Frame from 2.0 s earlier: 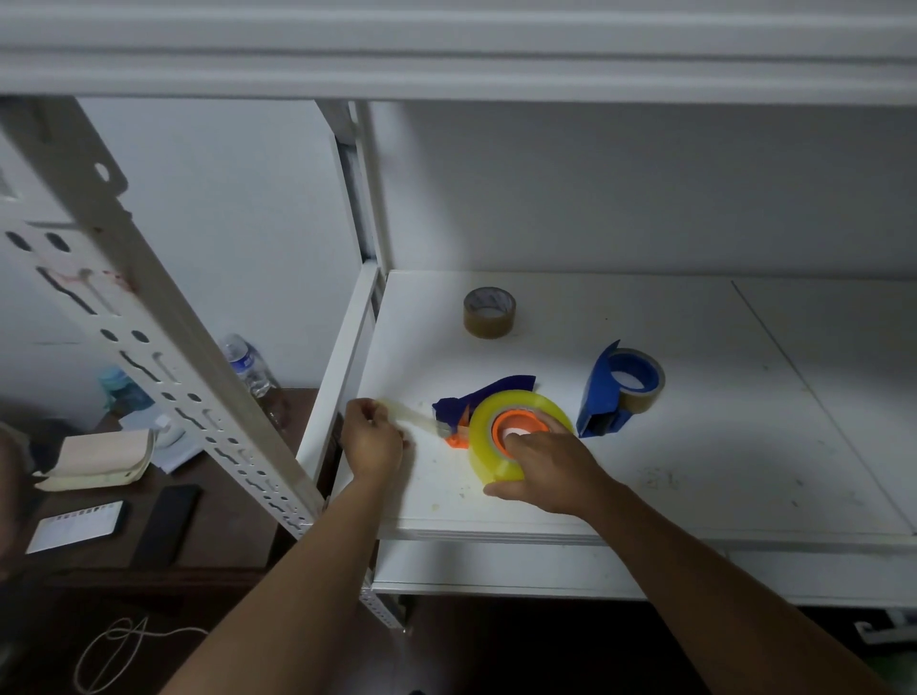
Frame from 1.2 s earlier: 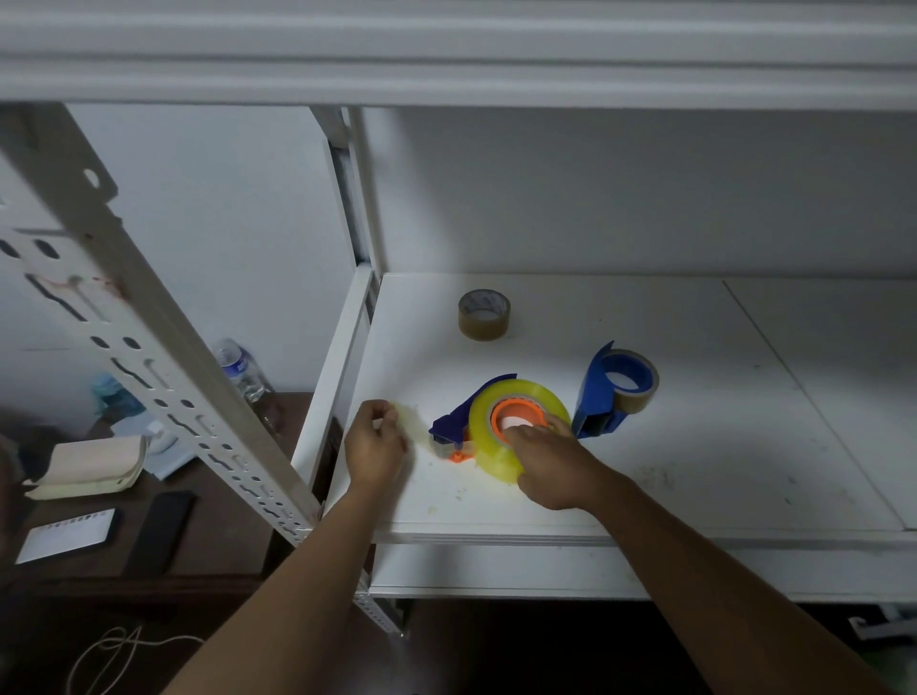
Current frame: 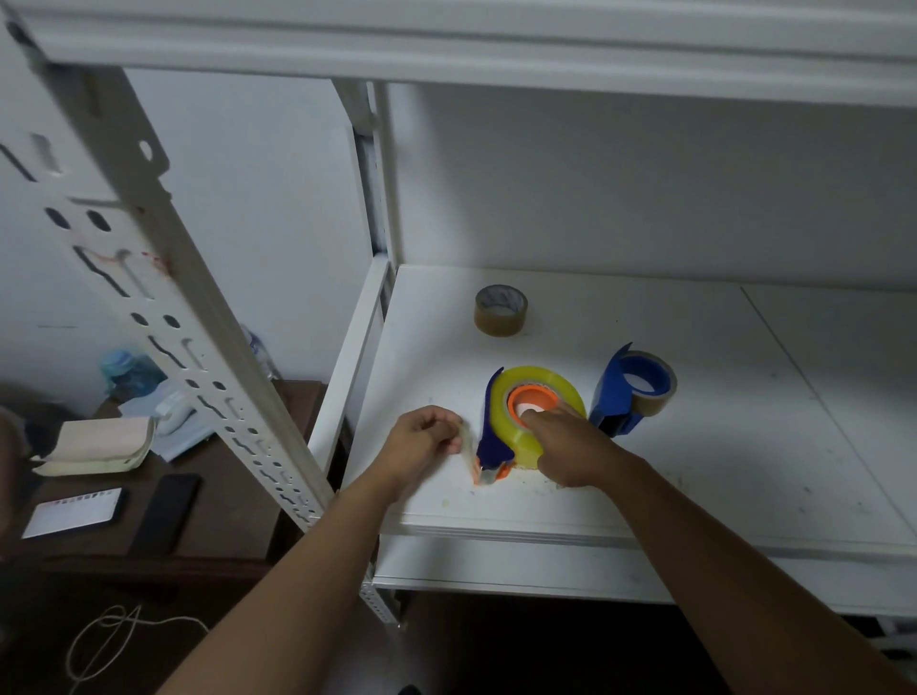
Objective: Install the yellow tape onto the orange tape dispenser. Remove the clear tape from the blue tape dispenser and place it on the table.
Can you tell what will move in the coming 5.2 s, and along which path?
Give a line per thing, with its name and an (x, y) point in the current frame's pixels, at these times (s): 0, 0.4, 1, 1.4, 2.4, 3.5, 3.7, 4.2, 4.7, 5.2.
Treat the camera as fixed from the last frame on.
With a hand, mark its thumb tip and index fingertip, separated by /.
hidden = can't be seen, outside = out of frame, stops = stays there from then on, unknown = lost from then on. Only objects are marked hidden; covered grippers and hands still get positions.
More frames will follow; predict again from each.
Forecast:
yellow tape roll: (536, 413) (533, 410) (533, 410) (534, 408) (534, 410) (500, 404) (496, 408) (497, 400) (521, 411) (521, 411)
orange and navy tape dispenser: (496, 437) (496, 438) (496, 440) (497, 446) (495, 440) (468, 439) (463, 442) (456, 425) (462, 439) (462, 439)
blue tape dispenser: (618, 394) (618, 394) (618, 394) (618, 394) (618, 394) (618, 394) (618, 394) (620, 391) (628, 393) (620, 470)
brownish clear tape roll: (648, 381) (648, 381) (648, 381) (648, 381) (648, 381) (648, 381) (648, 381) (654, 373) (660, 391) (652, 442)
left hand: (449, 430)/(460, 432) (461, 428)/(476, 432) (481, 407)/(490, 439) (511, 411)/(517, 428) (475, 441)/(480, 446) (460, 407)/(453, 389) (454, 412)/(450, 409) (557, 403)/(552, 375) (642, 411)/(618, 402) (636, 420)/(623, 438)
right hand: (552, 450)/(529, 434) (551, 450)/(521, 422) (548, 449)/(518, 415) (541, 445)/(516, 413) (540, 451)/(513, 404) (505, 450)/(494, 408) (499, 455)/(490, 414) (641, 392)/(642, 397) (644, 425)/(656, 415) (646, 472)/(658, 403)

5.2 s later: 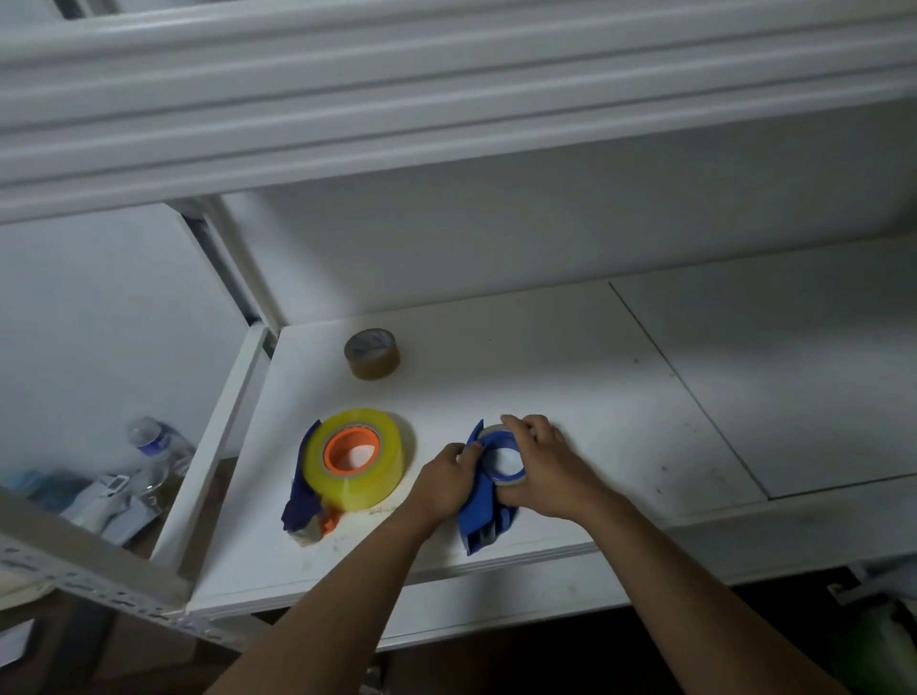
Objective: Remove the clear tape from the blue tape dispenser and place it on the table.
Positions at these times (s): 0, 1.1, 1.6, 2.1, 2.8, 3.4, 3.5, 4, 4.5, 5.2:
blue tape dispenser: (486, 490) (491, 461) (502, 434) (497, 434) (501, 428) (491, 416) (473, 401) (436, 381) (431, 375) (408, 387)
brownish clear tape roll: (503, 456) (526, 424) (552, 401) (543, 395) (545, 383) (574, 357) (572, 369) (509, 425) (503, 421) (465, 350)
left hand: (476, 439)/(479, 458) (480, 384)/(468, 374) (433, 370)/(435, 367) (438, 392)/(424, 347) (477, 462)/(476, 429) (487, 463)/(470, 444) (473, 445)/(453, 430) (438, 421)/(418, 397) (432, 417)/(413, 397) (408, 428)/(392, 413)
right hand: (494, 489)/(503, 417) (532, 396)/(528, 391) (563, 377)/(556, 369) (560, 370)/(555, 368) (577, 350)/(567, 352) (621, 339)/(595, 348) (612, 350)/(592, 362) (542, 407)/(534, 397) (507, 454)/(515, 454) (459, 383)/(455, 366)

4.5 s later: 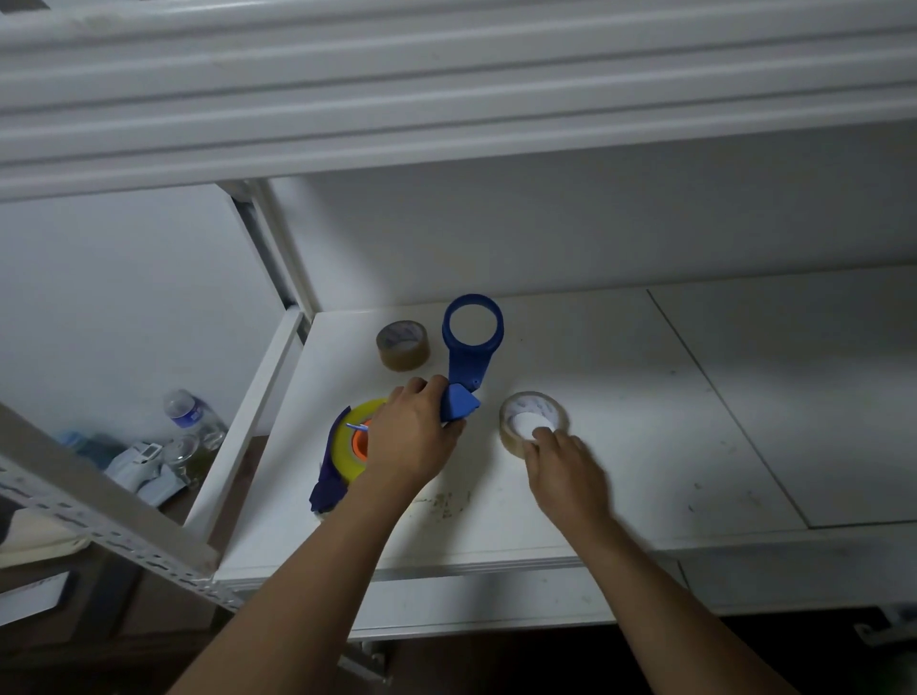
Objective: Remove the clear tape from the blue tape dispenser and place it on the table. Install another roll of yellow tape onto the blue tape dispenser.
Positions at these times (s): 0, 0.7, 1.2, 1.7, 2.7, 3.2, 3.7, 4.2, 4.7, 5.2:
blue tape dispenser: (464, 371) (440, 380) (454, 381) (506, 411) (694, 549) outside outside outside outside outside
brownish clear tape roll: (532, 423) (496, 348) (501, 340) stops
left hand: (464, 413)/(445, 391) (439, 422)/(424, 405) (449, 424)/(436, 404) (477, 452)/(482, 406) (625, 488)/(592, 414) outside outside outside outside outside
right hand: (534, 457)/(542, 457) (489, 381)/(485, 364) (508, 377)/(495, 366) (550, 381)/(548, 377) (814, 601)/(807, 583) outside outside outside outside outside

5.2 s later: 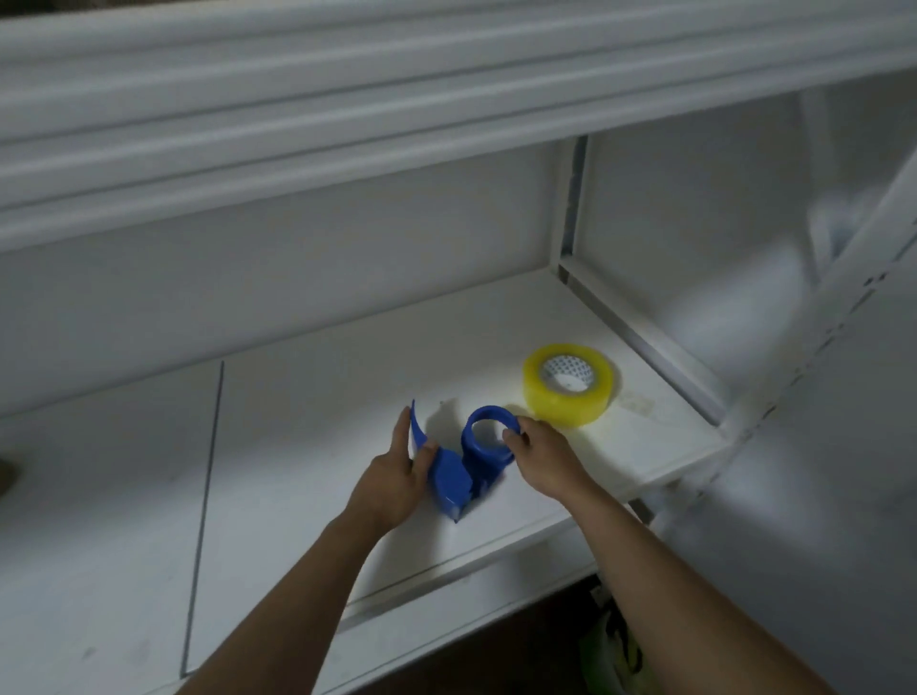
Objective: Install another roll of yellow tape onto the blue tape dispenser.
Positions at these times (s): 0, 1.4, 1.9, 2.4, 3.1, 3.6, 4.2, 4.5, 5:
blue tape dispenser: (468, 466) (487, 469) (479, 477) (458, 485) (454, 481) (440, 413) (448, 412) (444, 431) (335, 475)
yellow tape roll: (569, 383) (525, 373) (517, 405) (498, 435) (498, 442) (509, 397) (518, 410) (515, 412) (412, 434)
left hand: (431, 438)/(407, 404) (463, 446)/(470, 441) (453, 436)/(449, 434) (431, 447)/(402, 431) (429, 440)/(408, 454) (416, 399)/(410, 388) (420, 388)/(418, 382) (399, 389)/(407, 409) (264, 440)/(278, 464)
right hand: (507, 430)/(510, 446) (523, 407)/(515, 368) (503, 440)/(502, 398) (490, 489)/(481, 447) (506, 429)/(520, 423) (525, 405)/(543, 374) (534, 407)/(549, 393) (520, 393)/(534, 397) (409, 413)/(429, 419)

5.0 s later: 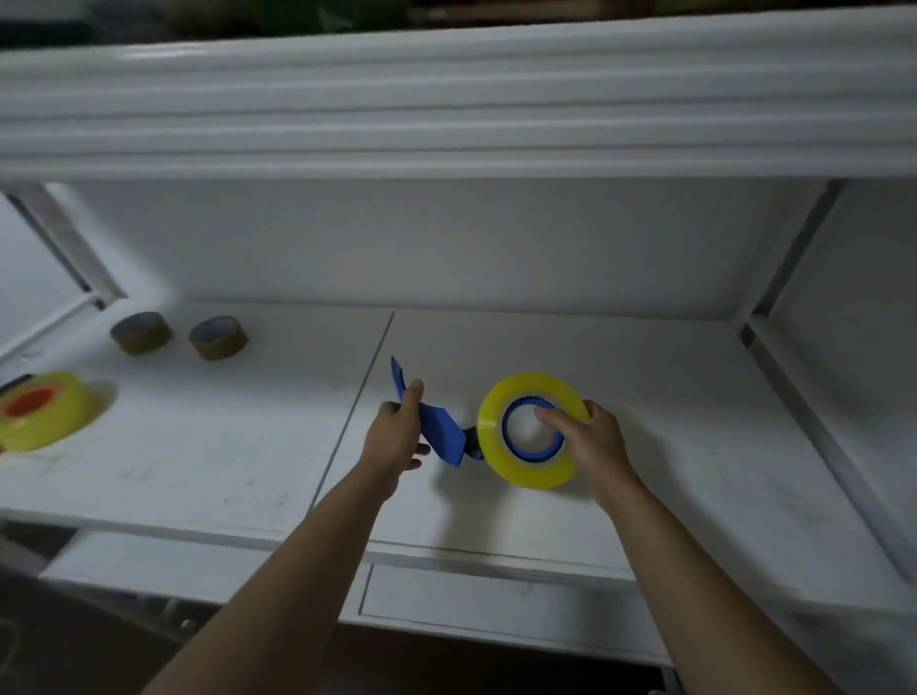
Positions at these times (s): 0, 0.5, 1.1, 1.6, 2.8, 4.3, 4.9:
blue tape dispenser: (457, 436) (243, 462) (138, 450) (104, 412) (58, 456) (72, 462) (65, 466)
yellow tape roll: (533, 430) (316, 446) (208, 433) (166, 398) (112, 458) (106, 465) (119, 468)
left hand: (416, 383)/(416, 407) (191, 421)/(212, 439) (96, 412)/(116, 428) (65, 373)/(86, 387) (68, 412)/(79, 425) (96, 431)/(113, 433) (97, 428)/(112, 434)
right hand: (538, 410)/(553, 423) (319, 426)/(345, 435) (216, 413)/(236, 423) (171, 381)/(197, 392) (115, 440)/(135, 457) (137, 431)/(133, 465) (168, 468)/(155, 478)

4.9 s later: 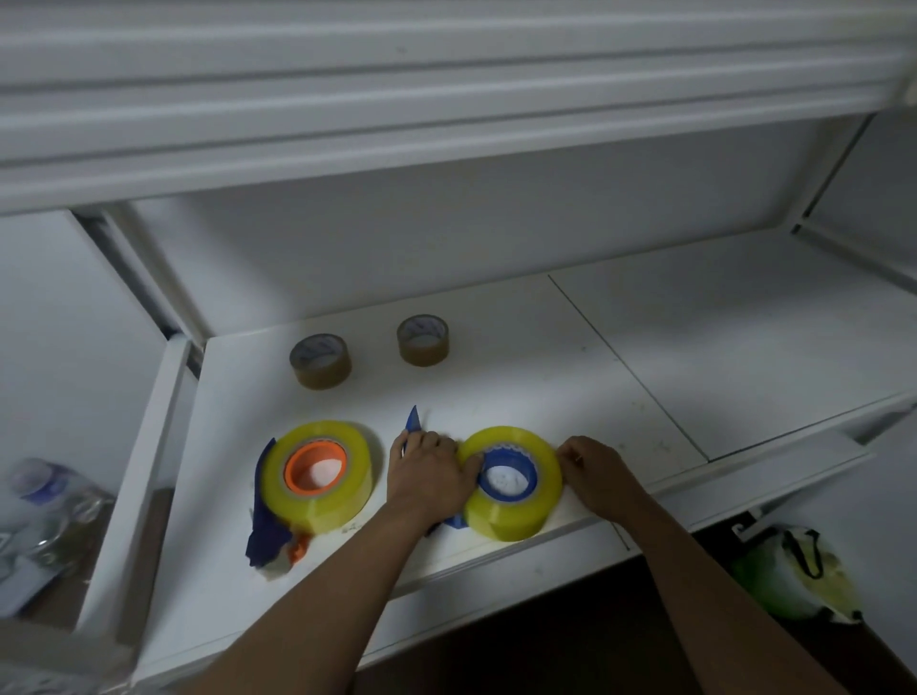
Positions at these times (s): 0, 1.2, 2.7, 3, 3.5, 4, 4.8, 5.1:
blue tape dispenser: (441, 507) (443, 508) (450, 440) (448, 431) (458, 415) stops
yellow tape roll: (509, 481) (501, 472) (514, 428) (517, 429) (526, 437) stops
left hand: (478, 448)/(451, 459) (454, 425)/(462, 432) (448, 454)/(459, 435) (453, 461)/(458, 437) (457, 482)/(461, 456) (454, 472)/(456, 467) (460, 464)/(460, 447) (460, 463)/(461, 446)
right hand: (559, 459)/(560, 472) (477, 523)/(503, 482) (518, 468)/(512, 432) (506, 473)/(520, 443) (484, 469)/(516, 449) (489, 465)/(530, 462) (494, 469)/(517, 451) (499, 472)/(519, 454)

